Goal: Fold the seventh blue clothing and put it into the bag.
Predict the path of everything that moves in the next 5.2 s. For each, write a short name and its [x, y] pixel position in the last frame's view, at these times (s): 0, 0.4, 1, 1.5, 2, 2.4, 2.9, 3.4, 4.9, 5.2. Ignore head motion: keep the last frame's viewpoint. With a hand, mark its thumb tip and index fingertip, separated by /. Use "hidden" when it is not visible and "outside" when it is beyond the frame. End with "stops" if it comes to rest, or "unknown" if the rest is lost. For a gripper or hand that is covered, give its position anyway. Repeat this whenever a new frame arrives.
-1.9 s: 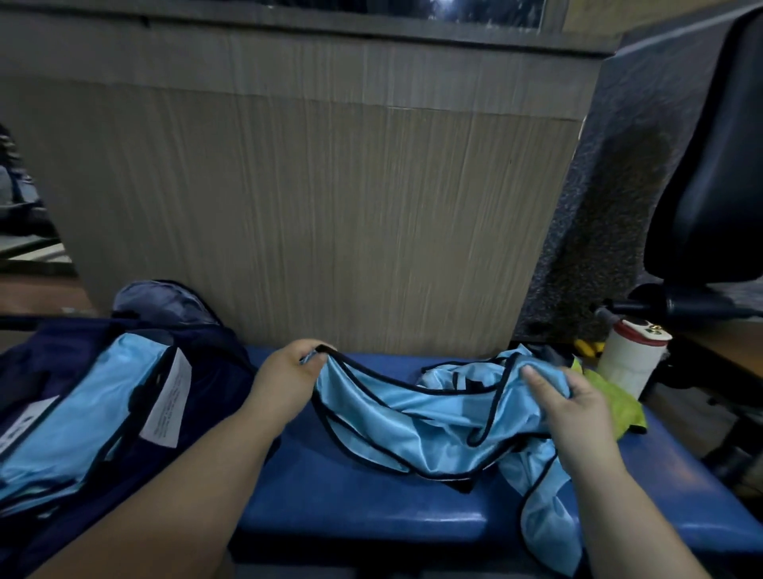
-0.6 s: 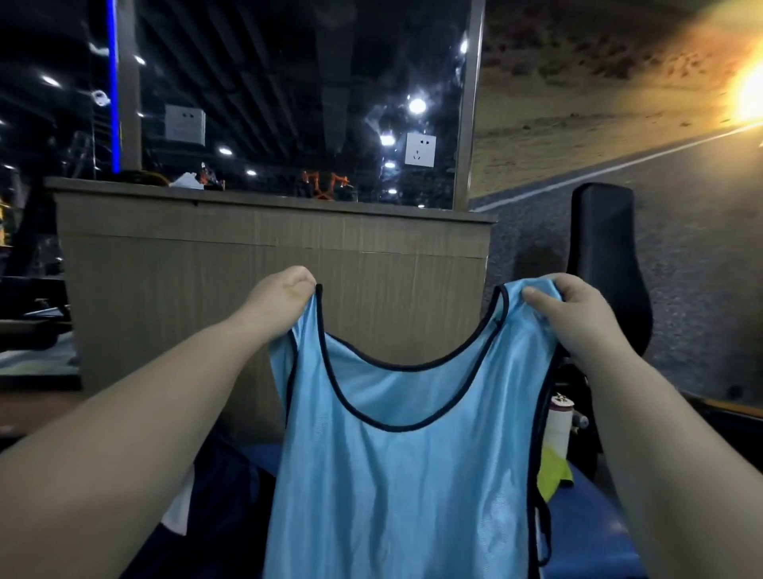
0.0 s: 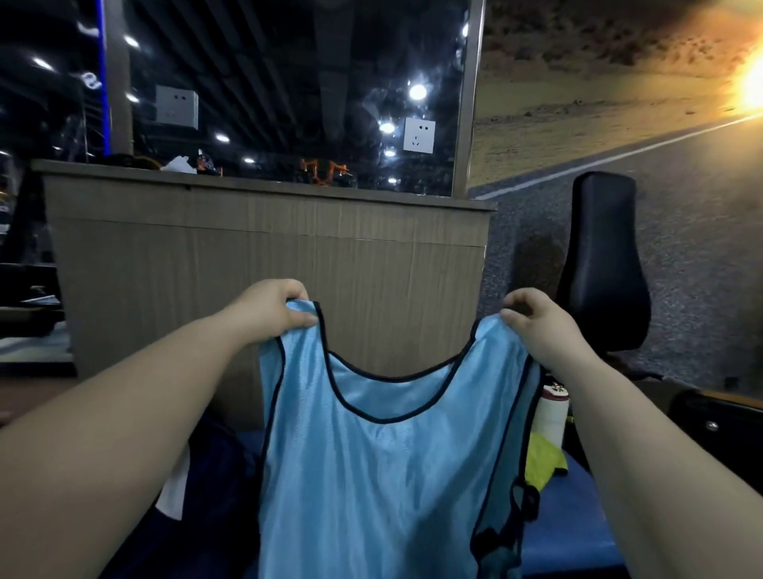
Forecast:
light blue sports vest with black trim: [393, 472] [382, 485] [379, 485] [382, 471] [388, 474] [374, 478] [401, 475] [407, 474] [392, 468] [395, 458]
left hand: [318, 319]/[305, 316] [320, 330]/[308, 322] [311, 322]/[305, 326] [275, 301]/[270, 309] [283, 299]/[290, 311] [301, 311]/[293, 321] [321, 308]/[309, 308] [339, 303]/[337, 308] [407, 318]/[387, 303] [415, 349]/[383, 305]
right hand: [502, 307]/[502, 308] [471, 335]/[467, 344] [443, 366]/[459, 356] [512, 315]/[496, 312] [482, 335]/[487, 323] [499, 331]/[483, 331] [501, 321]/[517, 325] [484, 310]/[484, 309] [395, 332]/[397, 325] [396, 315]/[414, 321]

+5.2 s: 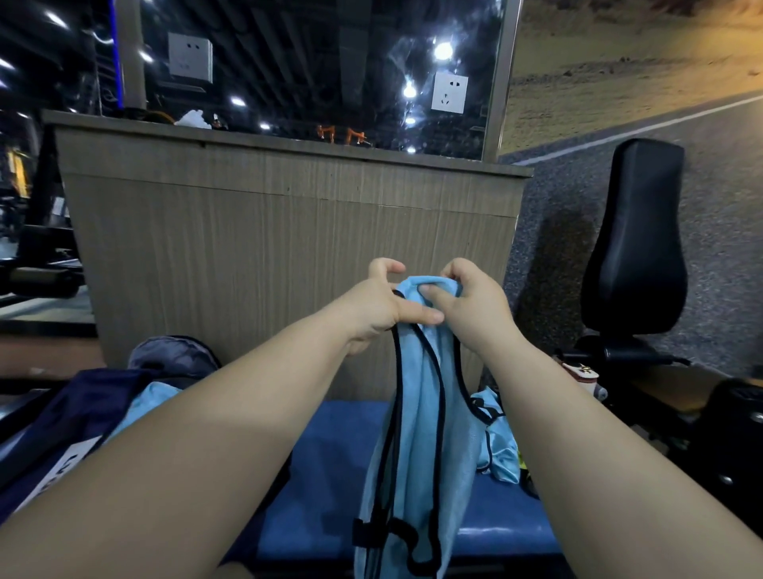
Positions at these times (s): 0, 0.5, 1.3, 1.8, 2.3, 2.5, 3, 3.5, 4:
light blue sports vest with black trim: [420, 436] [399, 425] [399, 433] [401, 445] [403, 448] [407, 439] [435, 450] [423, 447] [407, 475]
left hand: [447, 322]/[410, 274] [393, 277]/[398, 275] [368, 288]/[367, 292] [400, 319]/[408, 326] [416, 315]/[416, 318] [393, 305]/[395, 303] [297, 241]/[306, 249] [310, 257]/[329, 253] [345, 234]/[346, 230]
right hand: [425, 286]/[445, 292] [431, 422]/[425, 409] [452, 380]/[460, 367] [392, 325]/[409, 330] [412, 309]/[414, 334] [447, 298]/[447, 321] [601, 279]/[589, 299] [537, 268]/[521, 269] [485, 258]/[491, 261]

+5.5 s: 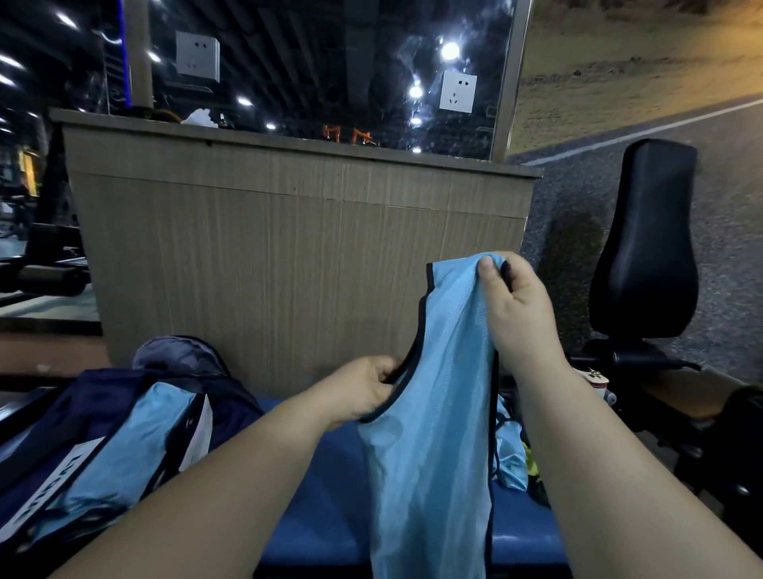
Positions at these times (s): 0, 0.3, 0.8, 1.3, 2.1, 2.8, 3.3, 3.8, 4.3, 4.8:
light blue sports vest with black trim: [435, 430] [445, 440] [455, 434] [422, 434] [394, 440] [363, 462] [364, 481] [370, 477] [380, 486] [376, 492]
left hand: [419, 387]/[421, 383] [416, 389]/[417, 386] [405, 403]/[415, 389] [382, 359]/[396, 354] [360, 374]/[355, 369] [343, 406]/[337, 389] [339, 392]/[365, 415] [374, 421]/[359, 385] [381, 416]/[367, 393] [381, 454]/[357, 394]
right hand: [481, 259]/[473, 276] [501, 261]/[489, 273] [511, 263]/[500, 270] [514, 278]/[519, 264] [461, 304]/[464, 306] [401, 354]/[405, 356] [374, 403]/[383, 404] [381, 450]/[395, 447] [403, 413]/[415, 430] [414, 416]/[414, 420]

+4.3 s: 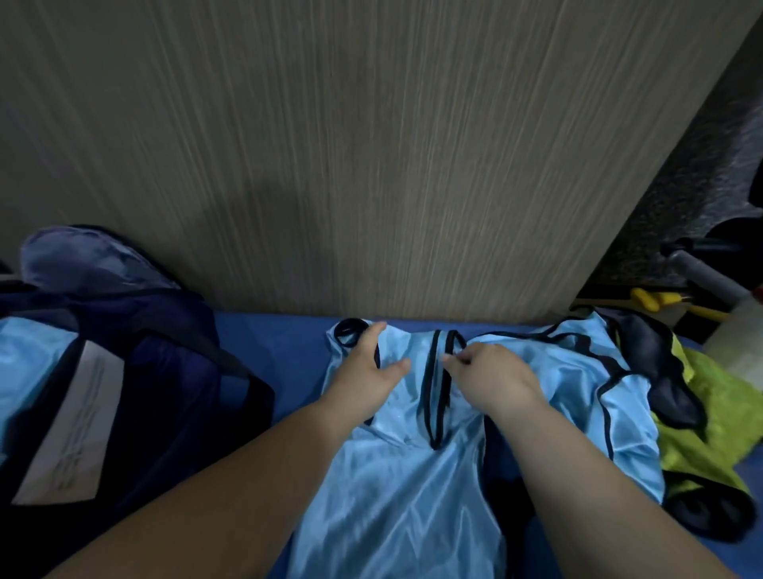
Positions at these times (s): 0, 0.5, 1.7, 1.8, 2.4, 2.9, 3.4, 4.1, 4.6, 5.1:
light blue sports vest with black trim: [403, 460] [398, 461] [407, 465] [410, 462] [404, 469] [404, 448] [402, 443] [412, 494] [418, 499] [416, 502]
left hand: [407, 356]/[385, 316] [406, 412]/[370, 316] [430, 422]/[390, 359] [421, 409]/[365, 346] [413, 370]/[406, 353] [410, 307]/[396, 301] [415, 310]/[409, 299] [443, 440]/[417, 428] [456, 498]/[460, 438] outside/[484, 511]
right hand: [443, 350]/[461, 371] [460, 349]/[459, 353] [438, 343]/[444, 332] [442, 341]/[447, 330] [429, 364]/[431, 336] [438, 367]/[472, 337] [411, 400]/[431, 377] [454, 385]/[450, 364] [486, 390]/[469, 369] [434, 394]/[447, 335]

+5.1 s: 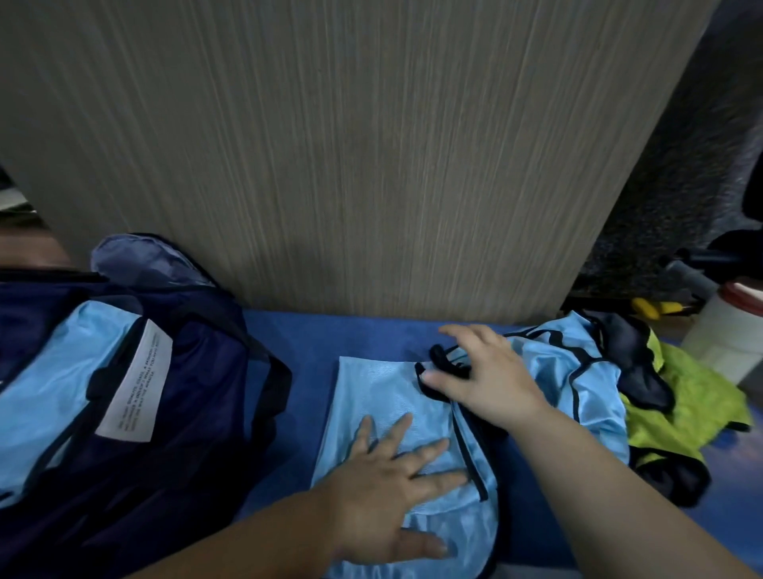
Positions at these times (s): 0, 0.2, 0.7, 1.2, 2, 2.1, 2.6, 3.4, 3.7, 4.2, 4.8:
light blue sports vest with black trim: [408, 460] [407, 461] [411, 466] [405, 474] [405, 473] [407, 477] [407, 404] [400, 422] [414, 429] [416, 440] [415, 442]
left hand: [445, 545]/[466, 471] [449, 517]/[463, 464] [433, 475]/[462, 448] [437, 531]/[466, 515] [390, 422]/[384, 377] [384, 420]/[380, 390] [357, 350]/[376, 348] [350, 425]/[360, 432] [428, 409]/[428, 371] [430, 451]/[425, 395] [387, 420]/[354, 376]
right hand: [424, 369]/[439, 324] [426, 411]/[426, 352] [494, 371]/[499, 352] [453, 404]/[463, 372] [444, 415]/[457, 388] [454, 439]/[453, 384] [459, 377]/[460, 350] [466, 471]/[449, 447] [433, 381]/[447, 374] [439, 445]/[446, 414] [426, 425]/[416, 404]

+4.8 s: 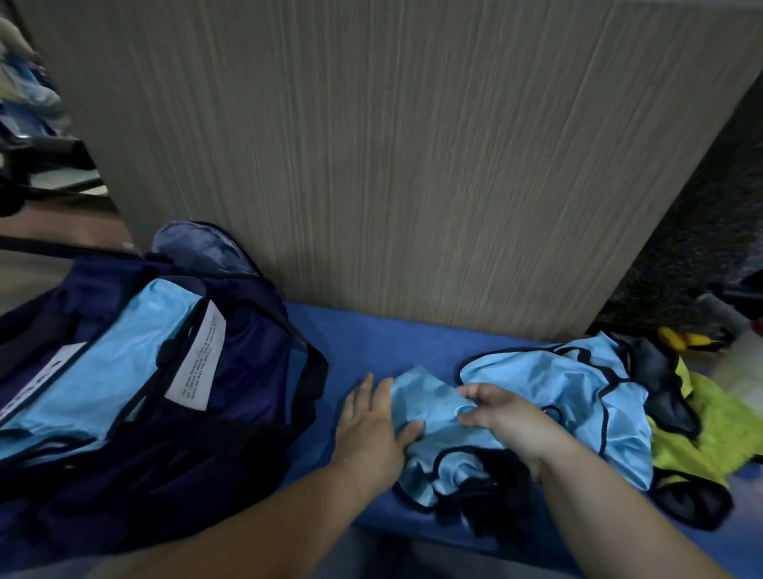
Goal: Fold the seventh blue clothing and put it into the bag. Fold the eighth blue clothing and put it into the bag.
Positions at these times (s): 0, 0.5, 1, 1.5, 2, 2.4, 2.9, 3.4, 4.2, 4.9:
light blue sports vest with black trim: [444, 439] [410, 400] [270, 348] [189, 343] [195, 351] [202, 344] [182, 350] [174, 355] stops
light blue sports vest with black trim: [578, 394] [578, 394] [578, 394] [578, 394] [578, 394] [578, 394] [578, 394] [578, 394] [542, 386] [503, 398]
navy duffel bag: [149, 394] [149, 394] [149, 394] [149, 394] [149, 394] [109, 403] [123, 410] [97, 409] [233, 360] [233, 360]
left hand: [419, 416]/[388, 372] [376, 376]/[384, 383] [188, 306]/[171, 236] [98, 320]/[105, 266] [168, 347]/[176, 301] [182, 353]/[192, 313] [156, 332]/[173, 300] [305, 365]/[302, 331] [528, 450]/[513, 396] [477, 414]/[472, 395]
right hand: [457, 424]/[447, 403] [410, 388]/[408, 355] [237, 356]/[247, 307] [170, 317]/[192, 287] [190, 333]/[208, 349] [207, 315]/[207, 337] [167, 350]/[193, 344] [324, 390]/[323, 366] [596, 446]/[607, 392] [529, 442]/[516, 399]

